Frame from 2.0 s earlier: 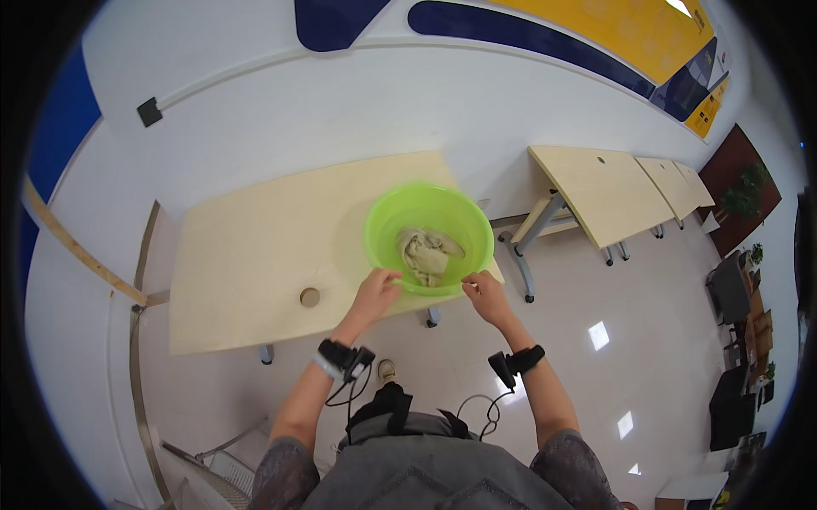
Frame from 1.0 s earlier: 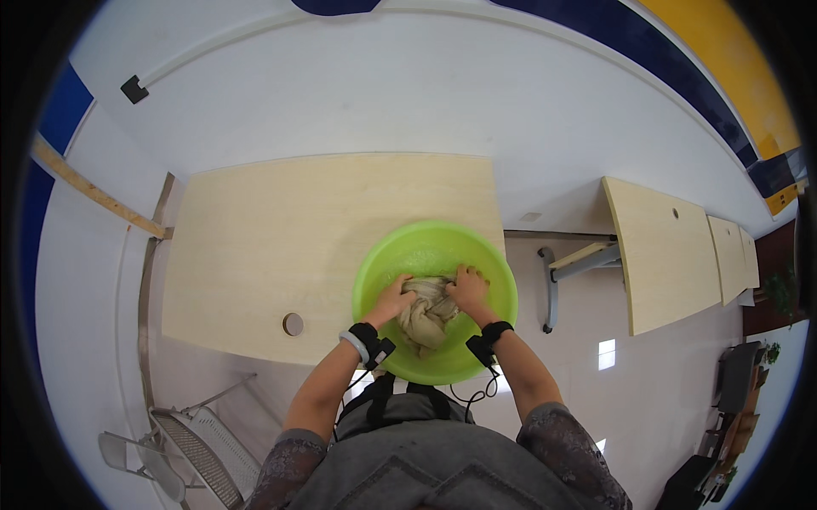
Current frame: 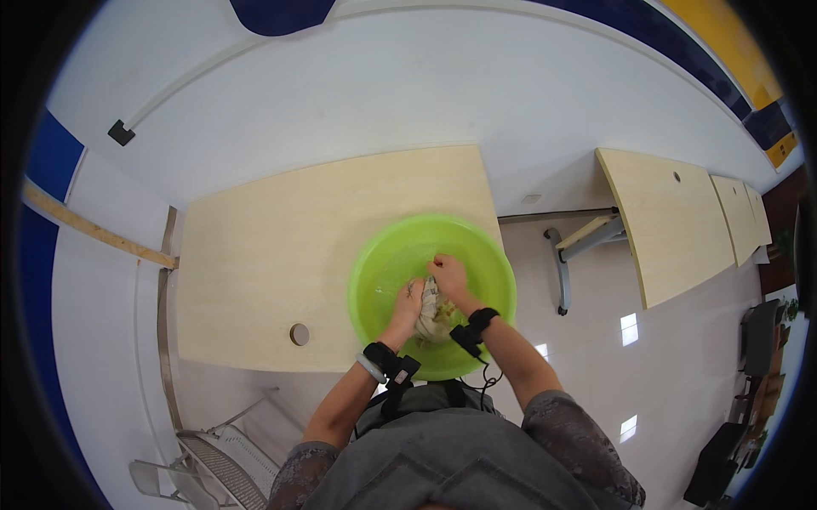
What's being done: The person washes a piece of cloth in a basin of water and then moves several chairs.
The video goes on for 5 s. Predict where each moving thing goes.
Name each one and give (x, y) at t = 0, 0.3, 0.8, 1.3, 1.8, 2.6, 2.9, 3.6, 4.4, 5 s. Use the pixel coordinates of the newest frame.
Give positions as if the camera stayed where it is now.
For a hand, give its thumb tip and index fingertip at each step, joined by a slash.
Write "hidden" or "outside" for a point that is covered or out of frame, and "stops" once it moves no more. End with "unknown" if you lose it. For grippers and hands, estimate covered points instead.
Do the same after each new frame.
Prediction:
beige striped cloth: (434, 312) (428, 298) (428, 300) (426, 298) (448, 284) (430, 308) (429, 307) (461, 305) (427, 305) (436, 313)
left hand: (421, 280)/(426, 285) (376, 274)/(379, 275) (405, 285)/(397, 285) (384, 258)/(389, 259) (429, 293)/(434, 281) (418, 297)/(408, 277) (417, 302)/(403, 288) (405, 277)/(419, 276) (408, 296)/(397, 277) (406, 276)/(418, 277)
right hand: (427, 260)/(434, 268) (456, 258)/(464, 269) (447, 299)/(436, 276) (414, 303)/(424, 282) (492, 249)/(469, 240) (438, 291)/(428, 281) (443, 269)/(445, 264) (412, 273)/(419, 268) (431, 278)/(436, 266) (410, 270)/(418, 277)

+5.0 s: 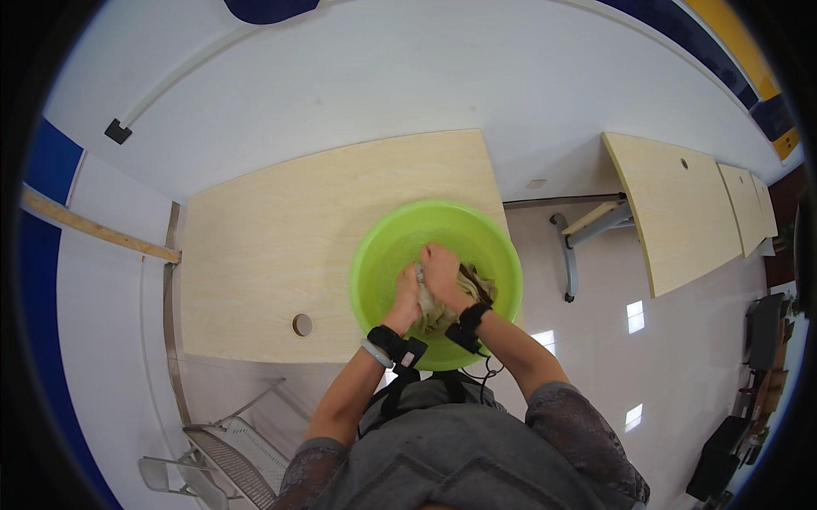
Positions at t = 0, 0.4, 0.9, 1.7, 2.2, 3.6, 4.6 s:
beige striped cloth: (440, 302) (435, 292) (440, 301) (444, 288) (434, 292) (436, 293) (433, 282)
left hand: (410, 264)/(422, 265) (406, 254)/(406, 247) (406, 262)/(420, 267) (411, 285)/(403, 269) (407, 277)/(400, 277) (400, 264)/(398, 266) (408, 277)/(399, 258)
right hand: (414, 258)/(422, 265) (437, 248)/(444, 245) (439, 266)/(438, 253) (467, 255)/(457, 253) (439, 259)/(452, 245) (432, 258)/(434, 257) (451, 255)/(450, 243)

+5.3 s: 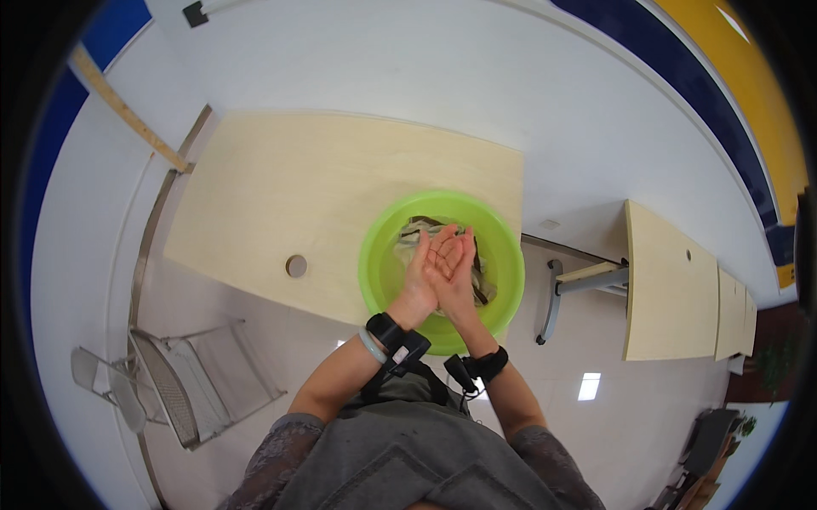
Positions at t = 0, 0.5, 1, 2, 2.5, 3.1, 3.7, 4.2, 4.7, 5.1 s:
beige striped cloth: (434, 255) (434, 255) (434, 255) (438, 266) (443, 280) stops
left hand: (426, 228)/(453, 229) (455, 284)/(465, 259) (405, 310)/(417, 286) (424, 268)/(409, 252) (424, 273)/(411, 256) (426, 257)/(419, 245) (432, 273)/(432, 253) (444, 276)/(439, 256) (360, 325)/(361, 294) (175, 376)/(157, 371)
right hand: (444, 251)/(454, 235) (473, 228)/(455, 248) (387, 313)/(398, 305) (456, 264)/(461, 253) (458, 252)/(456, 245) (458, 254)/(457, 239) (456, 253)/(456, 235) (471, 271)/(466, 250) (487, 245)/(494, 230) (232, 322)/(233, 320)

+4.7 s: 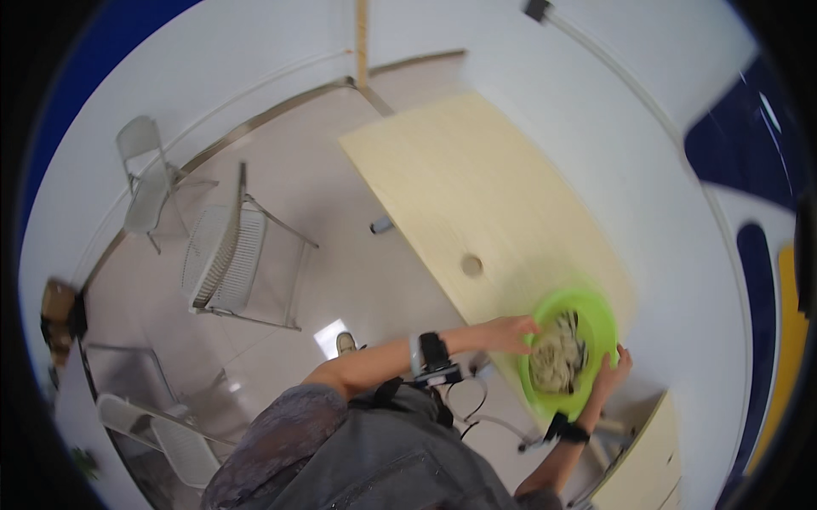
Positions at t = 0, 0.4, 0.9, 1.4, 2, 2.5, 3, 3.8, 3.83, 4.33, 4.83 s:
grey mesh folding chair: (227, 255) (227, 255) (227, 255) (244, 337) (333, 470) (358, 499) (372, 506) stops
left hand: (526, 354)/(536, 332) (262, 243)/(248, 222) (228, 314)/(229, 313) (275, 385)/(272, 384) (399, 473)/(386, 473) (407, 500)/outside (164, 297)/(157, 297) (133, 194)/(131, 192) (134, 189)/(132, 187) (162, 148)/(158, 154) (166, 154)/(172, 152)
right hand: (608, 357)/(617, 351) (395, 261)/(394, 260) (249, 190)/(265, 184) (255, 247)/(249, 230) (264, 442)/(245, 440) (218, 354)/(218, 353) (189, 187)/(190, 189) (163, 121)/(168, 121) (162, 121)/(167, 120) (160, 130)/(162, 131) (157, 130)/(161, 137)

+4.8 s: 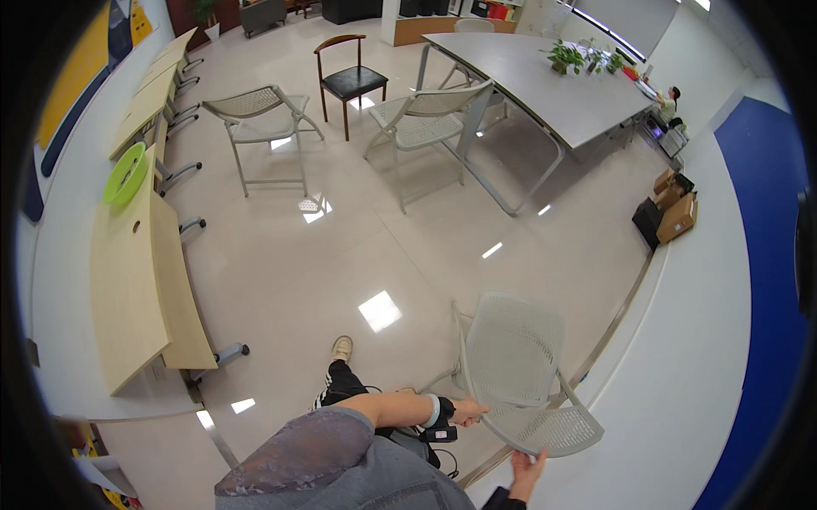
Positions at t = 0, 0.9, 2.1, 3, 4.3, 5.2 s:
beige striped cloth: (128, 176) (128, 176) (128, 176) (128, 176) (135, 193) (141, 189)
grey mesh folding chair: (521, 376) (395, 279) (258, 189) (323, 195) (323, 195) hidden
left hand: (490, 409)/(480, 417) (323, 288)/(321, 298) (208, 211)/(199, 223) (139, 205)/(141, 206) (124, 197)/(120, 202) (128, 206)/(137, 207)
right hand: (545, 448)/(533, 441) (449, 324)/(453, 313) (278, 173)/(280, 174) (246, 126)/(251, 117) (128, 191)/(125, 189) (126, 193)/(127, 193)

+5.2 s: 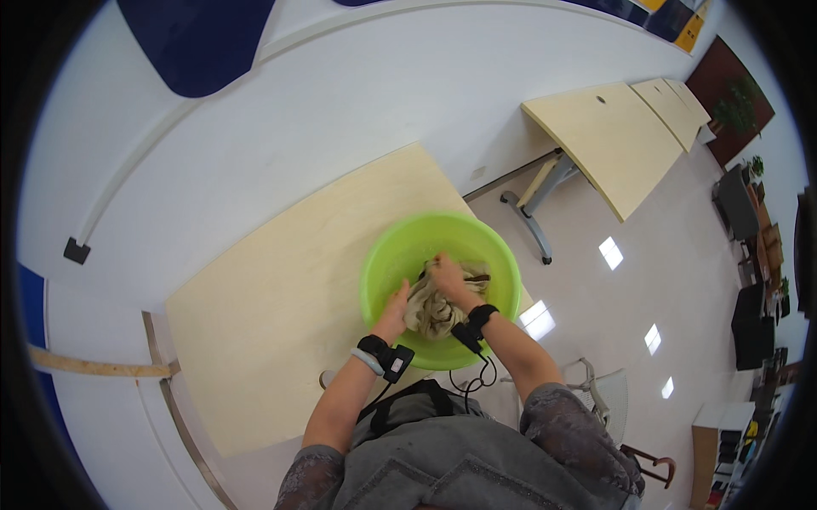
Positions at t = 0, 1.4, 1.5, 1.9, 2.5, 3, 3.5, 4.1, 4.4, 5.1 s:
beige striped cloth: (439, 303) (443, 286) (456, 292) (421, 295) (414, 303) (449, 294) (439, 297) (430, 303) (431, 307) (455, 293)
left hand: (401, 284)/(411, 290) (389, 279)/(401, 276) (402, 286)/(408, 277) (386, 271)/(401, 272) (397, 301)/(389, 304) (393, 290)/(402, 284) (389, 287)/(403, 287) (403, 293)/(387, 294) (390, 288)/(385, 288) (393, 283)/(405, 279)
right hand: (424, 269)/(428, 264) (386, 272)/(391, 273) (386, 274)/(392, 276) (403, 263)/(409, 264) (411, 283)/(410, 272) (387, 299)/(391, 292) (397, 276)/(404, 278) (418, 279)/(420, 266) (412, 288)/(410, 274) (392, 279)/(399, 285)

